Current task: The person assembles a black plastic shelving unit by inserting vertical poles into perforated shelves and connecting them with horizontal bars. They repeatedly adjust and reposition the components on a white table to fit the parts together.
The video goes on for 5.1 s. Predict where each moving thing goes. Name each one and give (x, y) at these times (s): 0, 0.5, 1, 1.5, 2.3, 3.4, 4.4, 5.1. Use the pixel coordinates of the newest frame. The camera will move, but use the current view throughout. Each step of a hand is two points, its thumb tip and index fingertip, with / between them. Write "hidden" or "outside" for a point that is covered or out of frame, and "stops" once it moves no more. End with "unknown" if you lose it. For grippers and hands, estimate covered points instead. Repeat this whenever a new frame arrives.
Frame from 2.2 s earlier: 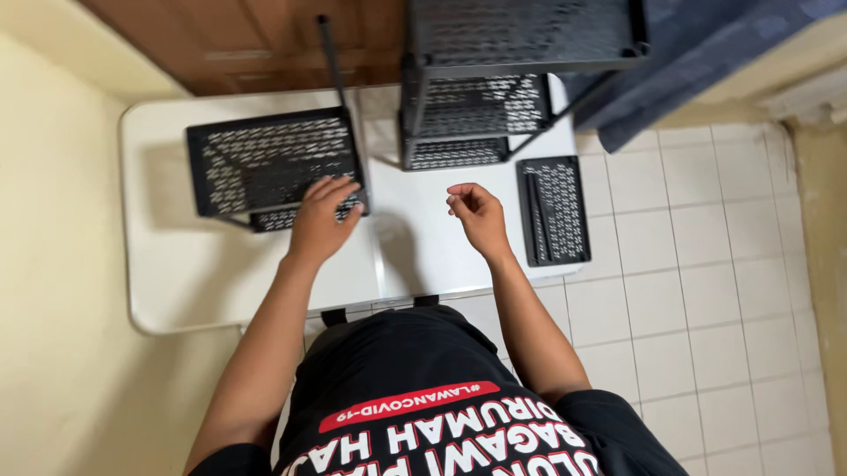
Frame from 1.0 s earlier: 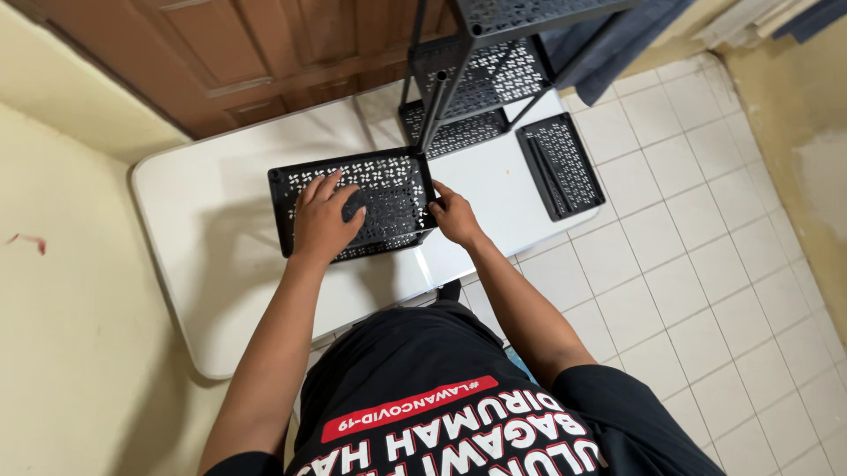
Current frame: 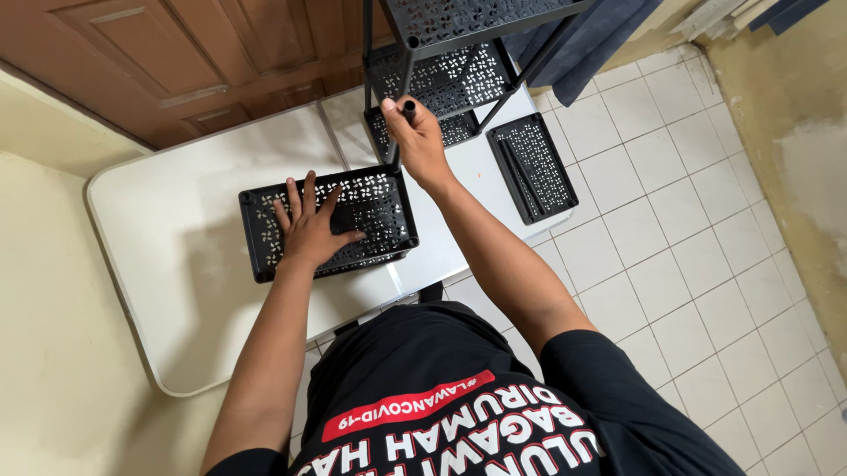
black two-tier plastic rack with protruding pole: (331, 222) (331, 229) (311, 225) (310, 225) (311, 226) (307, 233) (316, 200) (308, 203)
left hand: (364, 242)/(337, 191) (359, 239)/(331, 190) (334, 230)/(317, 194) (336, 230)/(316, 198) (337, 230)/(318, 199) (333, 211)/(295, 170) (317, 193)/(310, 201) (249, 173)/(285, 169)
right hand: (386, 104)/(398, 129) (401, 116)/(407, 143) (378, 129)/(390, 157) (382, 131)/(402, 162) (382, 137)/(395, 155) (367, 135)/(396, 162) (396, 82)/(404, 125) (431, 101)/(439, 149)

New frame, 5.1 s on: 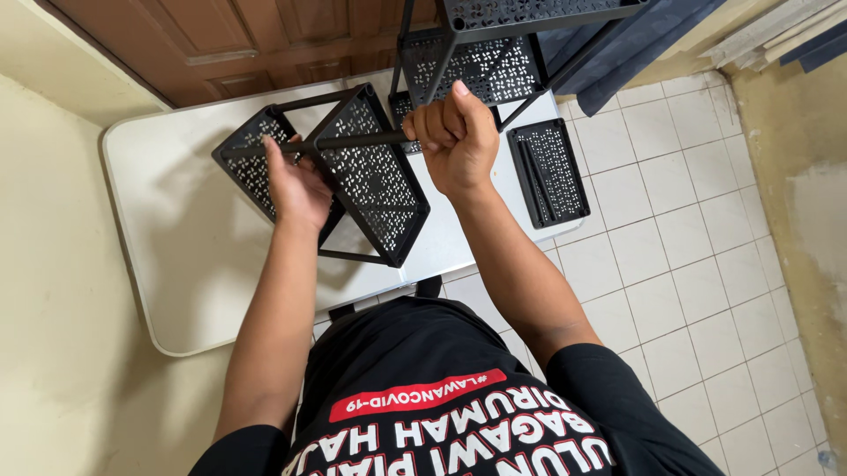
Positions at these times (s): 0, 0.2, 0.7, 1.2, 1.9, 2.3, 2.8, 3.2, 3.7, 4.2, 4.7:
black two-tier plastic rack with protruding pole: (324, 175) (320, 174) (300, 169) (297, 158) (309, 154) (319, 152) (328, 145) (324, 158) (306, 165) (278, 155) (250, 142)
left hand: (267, 138)/(304, 140) (285, 138)/(303, 139) (297, 150)/(306, 147) (311, 155)/(309, 158) (327, 161)/(324, 163) (351, 161)/(339, 161) (363, 170)/(343, 166) (369, 181)/(350, 175) (359, 185)/(331, 178) (321, 174)/(297, 167) (308, 170)/(282, 164)
right hand: (465, 84)/(466, 135) (483, 90)/(475, 136) (468, 154)/(463, 164) (443, 194)/(445, 208) (453, 207)/(453, 213) (459, 204)/(464, 225) (465, 209)/(473, 215) (466, 211)/(474, 225) (446, 209)/(457, 230) (412, 208)/(426, 206) (400, 210)/(415, 218)

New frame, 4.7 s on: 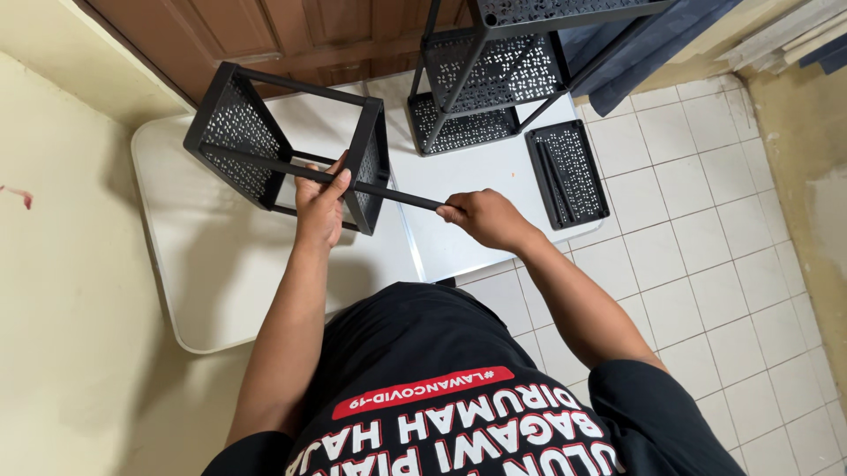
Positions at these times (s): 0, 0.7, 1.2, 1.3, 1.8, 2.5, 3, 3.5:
black two-tier plastic rack with protruding pole: (291, 148) (279, 145) (287, 150) (289, 155) (297, 157) (326, 168) (346, 172) (336, 182)
left hand: (344, 174)/(318, 169) (333, 173)/(307, 164) (338, 176)/(314, 167) (340, 177)/(317, 169) (343, 176)/(319, 164) (358, 167)/(339, 166) (371, 169)/(356, 168) (375, 186)/(349, 185)
right hand: (436, 212)/(449, 220) (414, 217)/(431, 230) (424, 224)/(443, 231) (428, 222)/(444, 236) (434, 217)/(451, 230) (457, 195)/(479, 205) (469, 197)/(495, 206) (477, 214)/(485, 211)

